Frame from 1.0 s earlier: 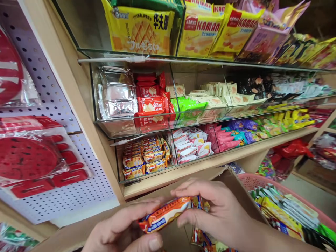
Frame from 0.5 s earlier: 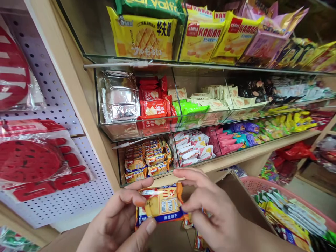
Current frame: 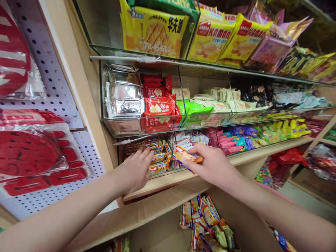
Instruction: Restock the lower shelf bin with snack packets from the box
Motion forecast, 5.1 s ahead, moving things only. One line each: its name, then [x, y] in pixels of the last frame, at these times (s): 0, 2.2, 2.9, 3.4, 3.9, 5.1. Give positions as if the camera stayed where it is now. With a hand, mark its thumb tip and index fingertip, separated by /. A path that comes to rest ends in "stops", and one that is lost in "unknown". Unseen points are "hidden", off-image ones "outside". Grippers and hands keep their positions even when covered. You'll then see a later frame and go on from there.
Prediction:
orange and blue snack packet: [186, 157] [158, 159] hidden hidden hidden hidden
bunch of orange and green snack packets: hidden hidden hidden [193, 244] [181, 204] [157, 156]
right hand: [184, 159]/[186, 157] [162, 167]/[161, 166] [208, 250]/[202, 249] [195, 224]/[191, 231] [192, 206]/[179, 193] [165, 157]/[162, 155]

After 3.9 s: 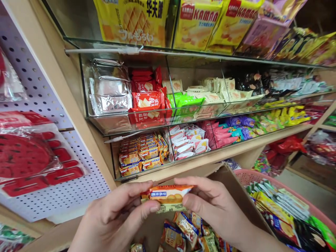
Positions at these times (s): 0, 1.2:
bunch of orange and green snack packets: [168, 197] [152, 152]
right hand: [178, 199]/[167, 187] [160, 152]/[158, 150]

